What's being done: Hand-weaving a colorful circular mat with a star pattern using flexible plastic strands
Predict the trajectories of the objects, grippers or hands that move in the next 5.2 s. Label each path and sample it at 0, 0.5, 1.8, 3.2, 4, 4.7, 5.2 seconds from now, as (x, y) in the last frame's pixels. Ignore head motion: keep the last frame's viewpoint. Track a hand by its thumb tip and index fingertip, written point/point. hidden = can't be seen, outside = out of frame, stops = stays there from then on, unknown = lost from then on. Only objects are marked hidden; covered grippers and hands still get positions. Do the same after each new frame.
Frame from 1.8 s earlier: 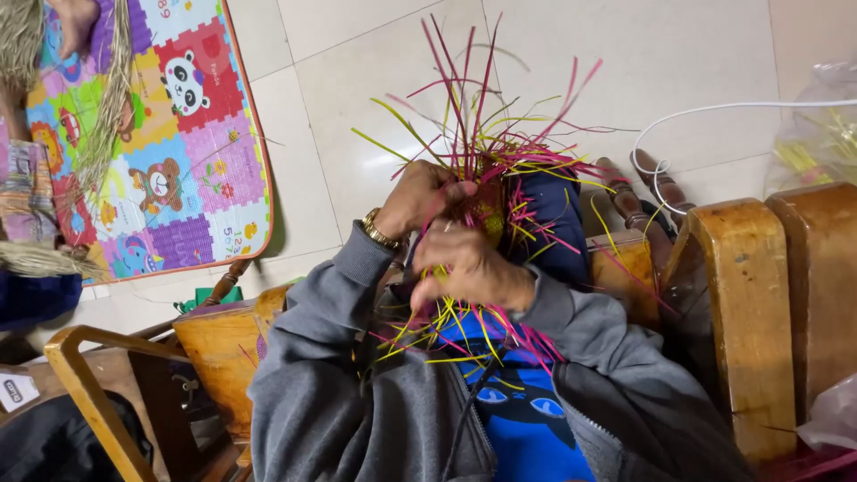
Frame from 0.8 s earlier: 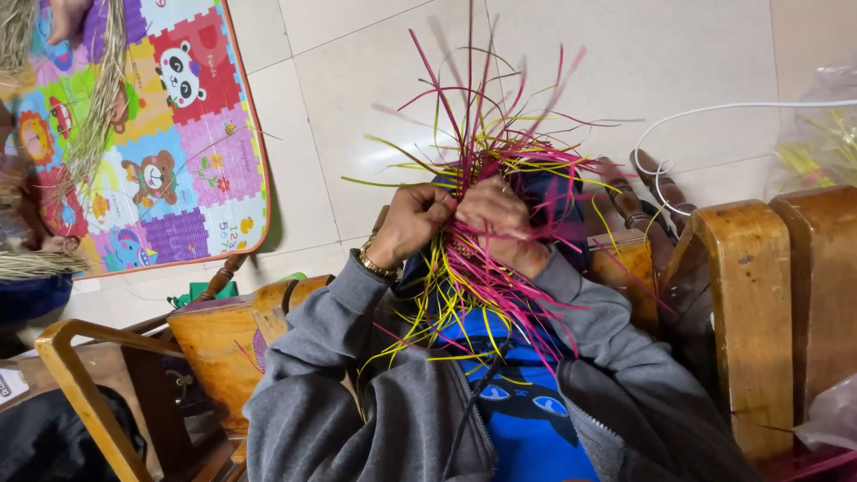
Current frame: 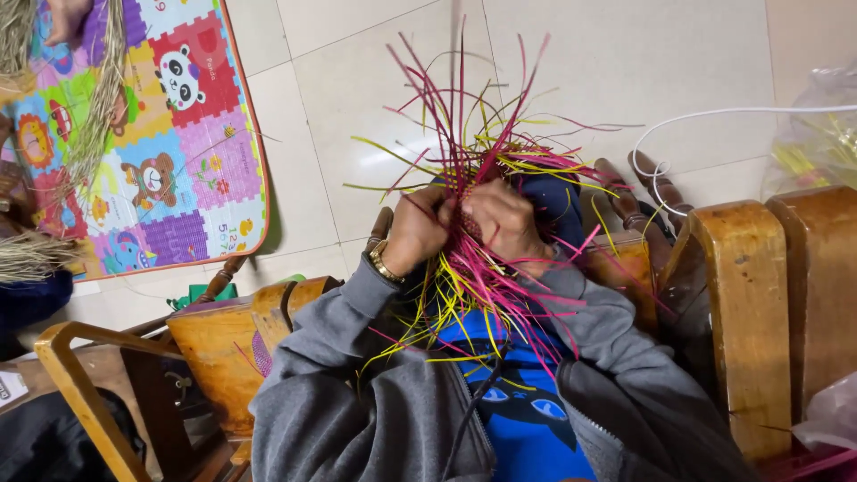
pink and yellow woven mat with loose strands: (474, 209) (477, 205) (479, 207) (410, 235) (430, 204) (435, 200) (432, 195)
left hand: (453, 200)/(455, 207) (454, 205)/(461, 207) (452, 200)/(452, 210) (375, 242)/(379, 241) (402, 224)/(404, 227) (404, 222)/(410, 224) (404, 222)/(409, 221)
right hand: (469, 201)/(464, 208) (464, 211)/(459, 193) (449, 237)/(457, 222) (432, 263)/(449, 210) (489, 158)/(472, 171) (451, 171)/(454, 173) (456, 171)/(470, 164)

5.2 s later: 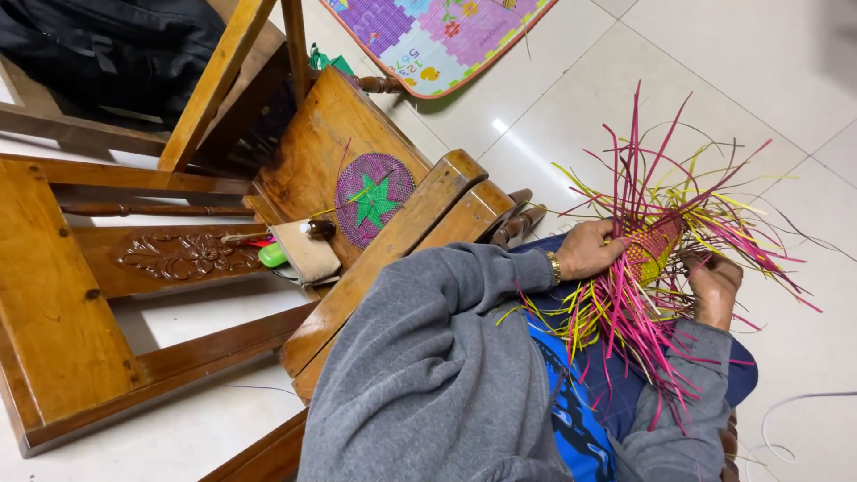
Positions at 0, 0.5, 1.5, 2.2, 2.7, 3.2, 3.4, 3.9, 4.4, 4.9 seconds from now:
pink and yellow woven mat with loose strands: (652, 245) (658, 256) (697, 293) (700, 296) (689, 291) (689, 293) (683, 290) (685, 290) (685, 289) (678, 289)
left hand: (629, 239)/(623, 241) (641, 247)/(633, 248) (685, 288)/(682, 279) (667, 278)/(646, 275) (643, 275)/(656, 282) (635, 275)/(638, 284) (633, 270)/(637, 278) (639, 277)/(637, 275) (637, 278)/(642, 279) (632, 273)/(634, 279)
right hand: (681, 251)/(691, 259) (686, 255)/(690, 261) (675, 298)/(678, 294) (634, 286)/(625, 286) (666, 277)/(675, 270) (652, 297)/(654, 302) (649, 294)/(646, 298) (647, 290)/(645, 293) (659, 275)/(655, 263) (652, 272)/(648, 265)

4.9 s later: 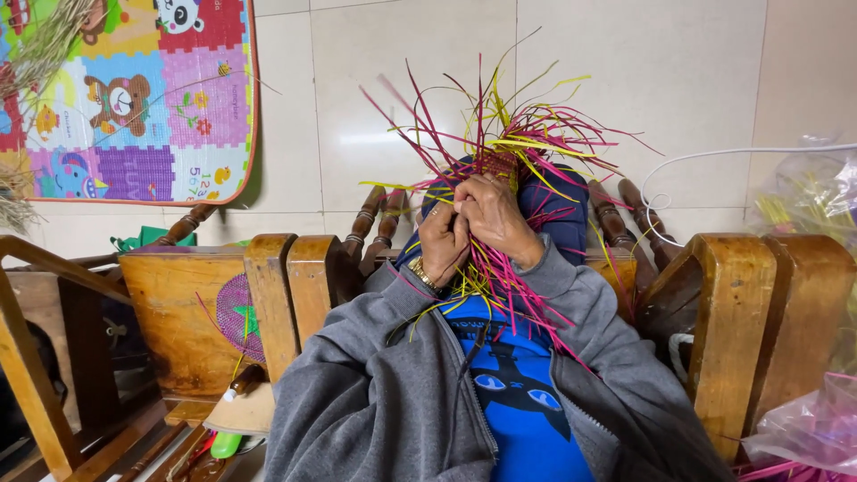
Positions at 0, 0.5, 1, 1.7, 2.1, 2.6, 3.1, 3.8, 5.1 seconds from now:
pink and yellow woven mat with loose strands: (490, 194) (491, 196) (492, 196) (495, 200) (494, 197) (493, 199) (498, 198) (495, 194) (509, 191)
left hand: (457, 211)/(462, 213) (461, 206)/(465, 209) (460, 203)/(465, 206) (469, 206)/(469, 207) (459, 205)/(464, 204) (464, 208)/(469, 201) (472, 206)/(475, 203) (473, 199)/(476, 201) (483, 188)/(486, 194)
right hand: (460, 203)/(453, 201) (474, 178)/(478, 180) (473, 226)/(471, 232) (480, 197)/(475, 200) (498, 176)/(484, 182) (463, 198)/(459, 182) (477, 191)/(466, 193) (487, 215)/(477, 213) (500, 188)/(493, 184)

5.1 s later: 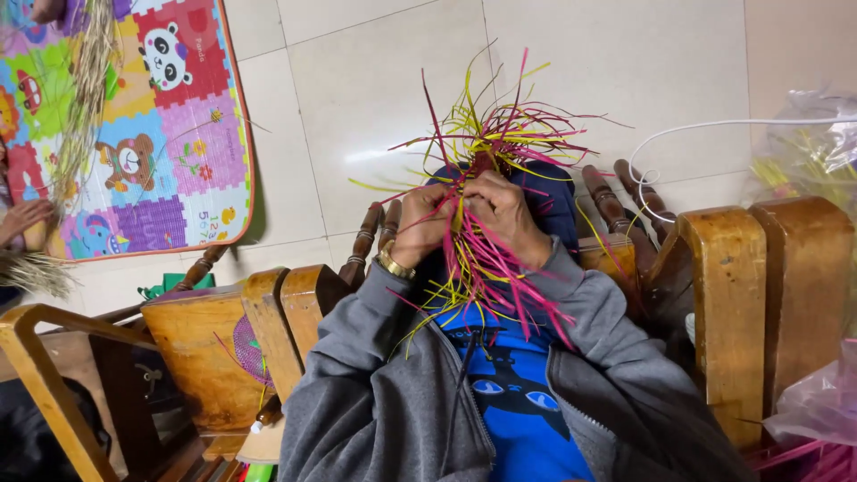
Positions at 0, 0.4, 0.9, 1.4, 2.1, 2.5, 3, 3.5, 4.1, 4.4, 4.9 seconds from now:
left hand: (456, 197)/(460, 202) (450, 202)/(448, 206) (440, 218)/(448, 208) (446, 209)/(458, 208) (448, 209)/(456, 212) (456, 214)/(459, 207) (454, 206)/(459, 204) (459, 209)/(457, 209) (462, 198)/(466, 197) stops
right hand: (466, 197)/(459, 193) (431, 242)/(427, 236) (441, 212)/(437, 204) (464, 198)/(464, 203) (465, 214)/(464, 223) (460, 200)/(458, 208) (455, 206)/(453, 192) (460, 189)/(459, 192) (468, 196)/(468, 200) (470, 225)/(470, 222) (471, 215)/(469, 221)

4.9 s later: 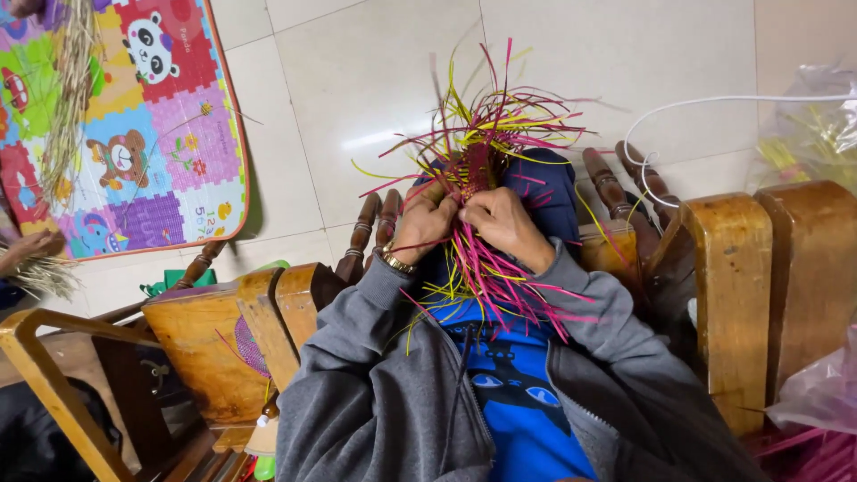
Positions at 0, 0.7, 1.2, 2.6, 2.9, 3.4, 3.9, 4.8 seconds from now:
left hand: (456, 194)/(461, 192) (456, 204)/(460, 198) (454, 200)/(459, 202) (442, 196)/(448, 199) (449, 201)/(455, 198) (431, 201)/(444, 205) (452, 194)/(458, 200) (450, 193)/(458, 194)
right hand: (466, 211)/(464, 218) (472, 212)/(467, 211) (457, 202)/(460, 192) (447, 198)/(442, 191) (451, 184)/(455, 192) (453, 205)/(451, 210) (464, 202)/(458, 208) (456, 189)/(466, 189)

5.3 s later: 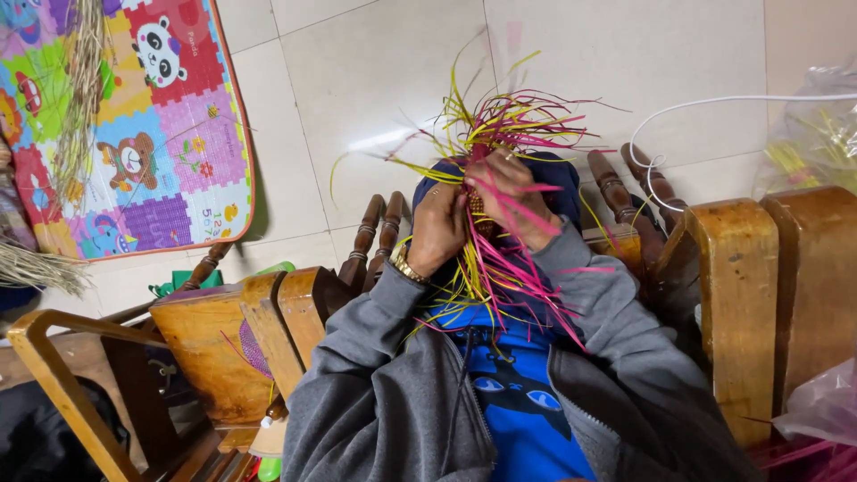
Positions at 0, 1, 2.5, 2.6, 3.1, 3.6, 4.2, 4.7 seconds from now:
pink and yellow woven mat with loose strands: (485, 195) (480, 193) (457, 202) (460, 205) (457, 204) (460, 206) (460, 206) (454, 213)
left hand: (464, 194)/(465, 196) (454, 192)/(461, 194) (437, 206)/(442, 206) (435, 202)/(438, 209) (437, 209)/(436, 218) (435, 218)/(433, 222) (445, 211)/(438, 217) (432, 206)/(436, 206)
right hand: (466, 176)/(467, 179) (457, 190)/(459, 188) (438, 204)/(435, 201) (438, 210)/(430, 214) (438, 261)/(418, 280) (442, 216)/(430, 209) (382, 288)/(377, 295) (438, 205)/(427, 197)

